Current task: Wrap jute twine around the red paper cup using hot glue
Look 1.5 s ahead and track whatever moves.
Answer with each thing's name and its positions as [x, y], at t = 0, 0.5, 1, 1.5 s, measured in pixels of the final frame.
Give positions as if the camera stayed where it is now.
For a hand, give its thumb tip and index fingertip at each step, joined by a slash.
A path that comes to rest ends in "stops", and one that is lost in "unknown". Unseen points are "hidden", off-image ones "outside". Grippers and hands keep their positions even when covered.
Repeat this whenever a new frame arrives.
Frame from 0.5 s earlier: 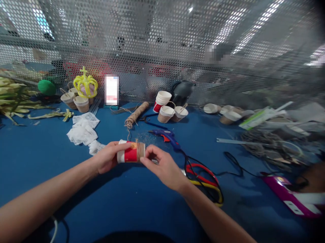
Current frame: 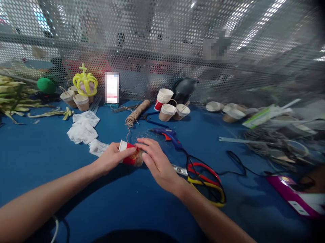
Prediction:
right hand: [144, 154]/[136, 147] [150, 147]/[137, 148] [161, 138]/[158, 137] [170, 139]/[170, 136]

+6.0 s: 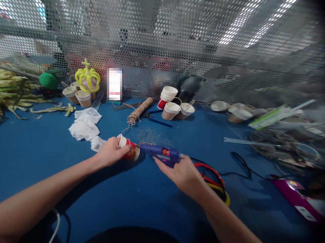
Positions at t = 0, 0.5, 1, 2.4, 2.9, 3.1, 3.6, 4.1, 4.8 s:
red paper cup: hidden [128, 148] hidden [128, 148] [128, 148] [128, 148] [129, 140] [129, 137] [136, 150]
blue hot glue gun: [162, 153] [162, 159] [162, 157] [162, 160] [161, 160] [160, 161] [182, 132] [171, 126] [179, 134]
jute twine strand: hidden [135, 154] hidden [135, 152] [135, 150] [135, 150] [139, 142] [140, 138] [142, 142]
right hand: [159, 157]/[155, 163] [161, 162]/[156, 168] [161, 161]/[157, 167] [159, 165]/[158, 170] [159, 166]/[159, 172] [159, 167]/[160, 172] [171, 139]/[171, 143] [164, 127]/[168, 137] [139, 136]/[132, 137]

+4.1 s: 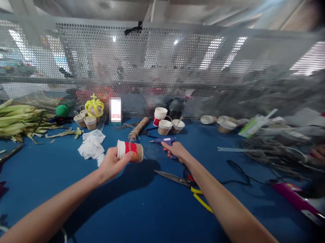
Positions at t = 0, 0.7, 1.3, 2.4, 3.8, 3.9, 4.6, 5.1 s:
red paper cup: [130, 152] [137, 162] [135, 166] [136, 165] [136, 164] [135, 158] [132, 158] [132, 161]
jute twine strand: [139, 152] [140, 153] [145, 155] [144, 157] [144, 154] [146, 153] [140, 159] [139, 163]
left hand: [132, 152]/[132, 158] [139, 169]/[134, 176] [139, 161]/[135, 164] [139, 165]/[136, 170] [139, 174]/[133, 182] [137, 169]/[136, 173] [138, 162]/[135, 161] [137, 165]/[134, 167]
right hand: [161, 143]/[165, 151] [137, 148]/[132, 149] [144, 143]/[143, 143] [142, 145]/[142, 146] [142, 145]/[141, 147] [147, 143]/[143, 148] [138, 166]/[138, 154] [170, 149]/[172, 151]

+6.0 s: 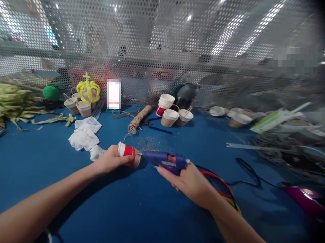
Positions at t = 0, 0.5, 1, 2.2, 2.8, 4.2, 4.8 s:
blue hot glue gun: [166, 160] [163, 163] [162, 168] [164, 164] [165, 163] [167, 164] [173, 134]
left hand: [134, 157]/[134, 159] [134, 156]/[136, 158] [133, 156]/[136, 157] [134, 159]/[136, 161] [135, 161]/[135, 163] [134, 157]/[135, 160] [136, 163]/[131, 169]
right hand: [159, 167]/[158, 170] [159, 168]/[156, 173] [158, 172]/[165, 179] [159, 168]/[161, 174] [160, 167]/[159, 172] [159, 171]/[164, 179] [168, 134]/[171, 144]

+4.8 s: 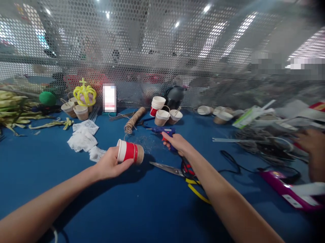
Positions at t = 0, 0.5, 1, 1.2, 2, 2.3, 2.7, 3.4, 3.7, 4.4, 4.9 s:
red paper cup: [131, 152] [134, 158] [134, 161] [132, 160] [132, 162] [132, 161] [132, 160] [130, 158] [124, 150] stops
blue hot glue gun: [165, 132] [164, 139] stops
jute twine strand: [139, 153] [141, 152] [140, 152] [141, 151] [141, 152] [140, 154] [140, 153] [138, 153] [132, 147] [131, 144] [131, 142]
left hand: [133, 159]/[129, 165] [135, 170]/[138, 170] [137, 165]/[131, 169] [135, 159]/[130, 164] [136, 159]/[130, 164] [136, 161]/[129, 166] [136, 164]/[130, 167] [133, 155]/[130, 158] [126, 140]/[127, 144] [125, 139]/[128, 143] [122, 138]/[125, 140]
right hand: [162, 132]/[165, 141] [142, 136]/[140, 148] [139, 142]/[139, 144] [142, 138]/[142, 142] [140, 139]/[140, 143] [138, 141]/[139, 145] [137, 143]/[138, 148] [136, 142]/[136, 149] [136, 145]/[136, 148] [133, 149]/[133, 149] [135, 149]/[138, 147]

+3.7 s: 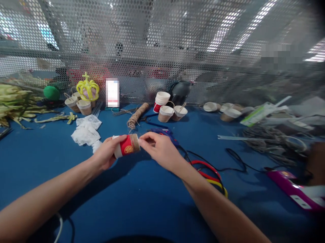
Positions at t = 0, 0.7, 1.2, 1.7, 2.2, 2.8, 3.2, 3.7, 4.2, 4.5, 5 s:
red paper cup: [126, 145] [126, 144] [126, 143] [131, 141] [130, 143] [134, 152] [134, 152] [134, 151] [129, 152] stops
blue hot glue gun: [168, 135] [168, 135] [168, 135] [168, 135] [168, 135] [166, 134] [163, 132] [164, 128] [164, 141] [161, 152] [159, 155]
jute twine strand: [135, 142] [134, 139] [134, 137] [141, 140] [139, 143] [141, 153] [141, 153] [141, 152] [136, 153] stops
left hand: [129, 135]/[130, 139] [128, 134]/[131, 138] [125, 133]/[128, 135] [136, 145]/[138, 144] [134, 141]/[136, 143] [140, 153]/[139, 155] [139, 150]/[136, 156] [137, 147]/[132, 155] [133, 146]/[132, 152] [133, 145]/[135, 150] [133, 144]/[134, 150]
right hand: [139, 140]/[139, 143] [136, 144]/[136, 144] [138, 144]/[141, 142] [144, 137]/[148, 143] [154, 134]/[150, 136] [169, 131]/[170, 134] [166, 137]/[169, 141] [166, 136]/[166, 135] [160, 153]/[160, 156] [156, 160]/[162, 165] [156, 161]/[161, 165]

